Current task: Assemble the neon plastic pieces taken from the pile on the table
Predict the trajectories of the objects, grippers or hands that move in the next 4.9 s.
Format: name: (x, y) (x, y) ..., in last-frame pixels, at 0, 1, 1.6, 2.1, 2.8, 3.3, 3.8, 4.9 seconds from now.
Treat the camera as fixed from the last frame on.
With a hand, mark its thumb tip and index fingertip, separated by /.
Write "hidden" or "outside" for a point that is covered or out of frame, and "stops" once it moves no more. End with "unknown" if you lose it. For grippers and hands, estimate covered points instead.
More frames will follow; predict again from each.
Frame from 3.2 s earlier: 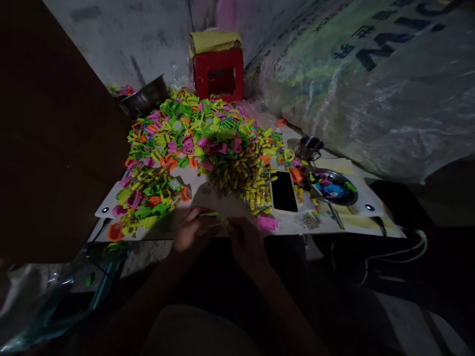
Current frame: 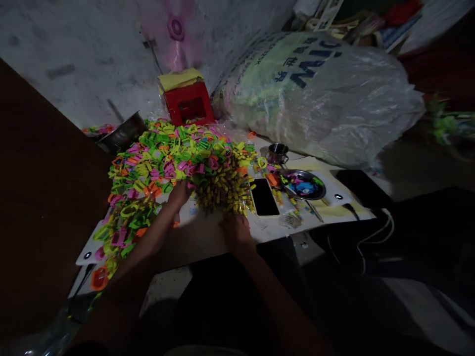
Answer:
pink plastic shell: hidden (187, 245) (189, 250) (179, 251) hidden hidden hidden hidden
pink plastic shell: (237, 234) (237, 234) (237, 234) (237, 234) (211, 229) (216, 237) (212, 241) (195, 235)
small yellow plastic insert: hidden hidden hidden hidden hidden hidden (238, 225) (220, 239)
right hand: (224, 227)/(218, 226) (213, 246)/(212, 241) (212, 249)/(203, 247) (199, 258)/(202, 248) (230, 227)/(222, 218) (227, 227)/(226, 223) (230, 227)/(229, 223) (222, 242)/(218, 238)

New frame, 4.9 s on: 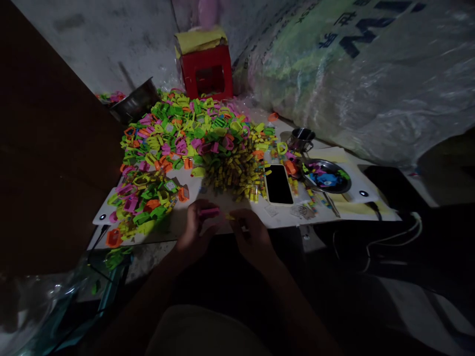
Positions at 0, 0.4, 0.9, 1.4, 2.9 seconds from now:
pink plastic shell: (209, 212) (216, 227) (168, 205) hidden hidden
small yellow plastic insert: (232, 219) (227, 231) hidden hidden hidden
left hand: (218, 224)/(208, 203) (219, 229)/(218, 221) (176, 201)/(175, 207) unknown
right hand: (233, 221)/(230, 217) (226, 231)/(230, 231) (232, 214)/(237, 197) (229, 211)/(229, 201) (229, 221)/(227, 215)

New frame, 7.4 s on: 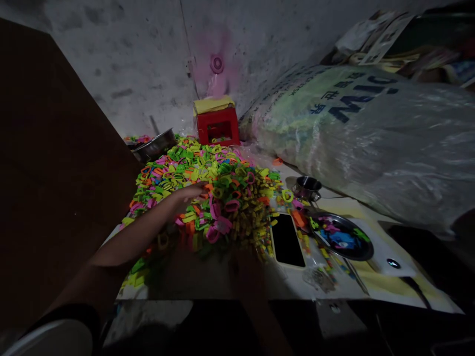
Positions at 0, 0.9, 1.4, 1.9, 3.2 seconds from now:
left hand: (211, 190)/(212, 184) (216, 195)/(218, 194) (184, 245)/(191, 231) (175, 243)/(180, 233) (117, 282)/(137, 240)

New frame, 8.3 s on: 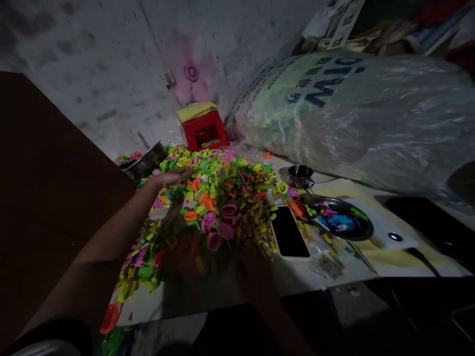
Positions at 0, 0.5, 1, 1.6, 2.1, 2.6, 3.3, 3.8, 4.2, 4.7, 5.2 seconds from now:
right hand: (241, 264)/(236, 261) (241, 264)/(237, 261) (241, 265)/(236, 260) (240, 265)/(237, 263) (240, 265)/(237, 261) (239, 264)/(236, 261) (245, 259)/(243, 247) (247, 257)/(252, 253) (239, 268)/(239, 257) (246, 266)/(245, 256) (247, 273)/(247, 260)

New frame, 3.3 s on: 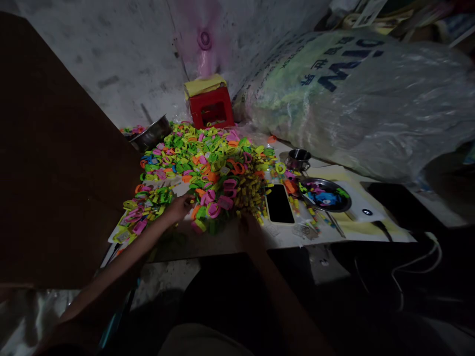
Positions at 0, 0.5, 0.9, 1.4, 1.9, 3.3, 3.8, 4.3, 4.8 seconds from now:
pink plastic shell: (197, 227) (197, 227) (197, 227) (197, 227) (196, 231) (208, 254) (201, 256) (137, 206) hidden
left hand: (196, 204)/(195, 199) (181, 240)/(173, 219) (167, 240)/(145, 225) (168, 228)/(155, 214) (196, 234)/(198, 228) (213, 258)/(209, 248) (208, 258)/(206, 258) (143, 205)/(142, 204) (202, 226)/(201, 223)
right hand: (240, 221)/(239, 213) (242, 219)/(247, 218) (234, 227)/(235, 220) (241, 225)/(241, 219) (242, 228)/(242, 222) (220, 265)/(219, 263) (213, 273)/(214, 272) (254, 216)/(259, 211) (241, 226)/(247, 229)

